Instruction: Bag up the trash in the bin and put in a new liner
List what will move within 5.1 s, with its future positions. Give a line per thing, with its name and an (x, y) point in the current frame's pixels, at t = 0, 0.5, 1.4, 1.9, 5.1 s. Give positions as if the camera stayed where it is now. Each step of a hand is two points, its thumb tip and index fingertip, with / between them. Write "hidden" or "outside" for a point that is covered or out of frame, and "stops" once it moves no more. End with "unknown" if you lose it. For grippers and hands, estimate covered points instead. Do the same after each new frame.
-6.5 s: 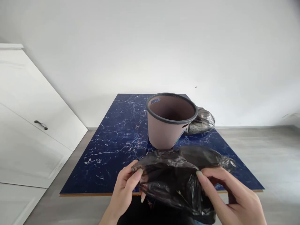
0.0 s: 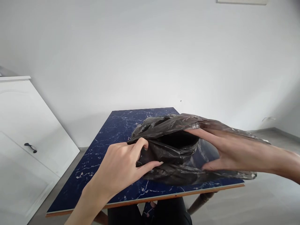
black plastic bin liner: (180, 147) (178, 142) (169, 140) (172, 145) (171, 148)
left hand: (161, 163)/(146, 152) (146, 133)/(140, 130) (142, 129)/(138, 132) (152, 164)/(149, 167) (137, 176)/(137, 182)
right hand: (201, 167)/(182, 131) (188, 119)/(185, 123) (183, 122)/(178, 127) (206, 150)/(203, 132) (200, 140)/(195, 117)

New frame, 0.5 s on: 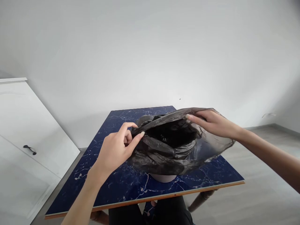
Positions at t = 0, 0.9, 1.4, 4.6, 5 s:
black plastic bin liner: (176, 141) (167, 139) (170, 144) (170, 147) (163, 145)
left hand: (142, 133)/(137, 129) (140, 128)/(136, 132) (149, 165)/(146, 167) (135, 176)/(135, 182) (136, 177)/(136, 182)
right hand: (186, 117)/(183, 122) (181, 120)/(177, 126) (205, 149)/(202, 131) (198, 139)/(193, 115) (177, 158)/(187, 127)

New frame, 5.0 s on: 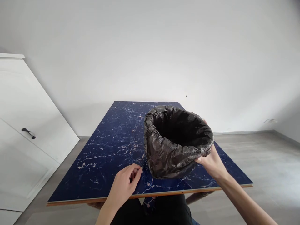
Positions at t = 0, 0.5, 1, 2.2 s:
right hand: (195, 156)/(203, 123) (215, 146)/(214, 128) (189, 154)/(191, 134) (192, 151)/(194, 148)

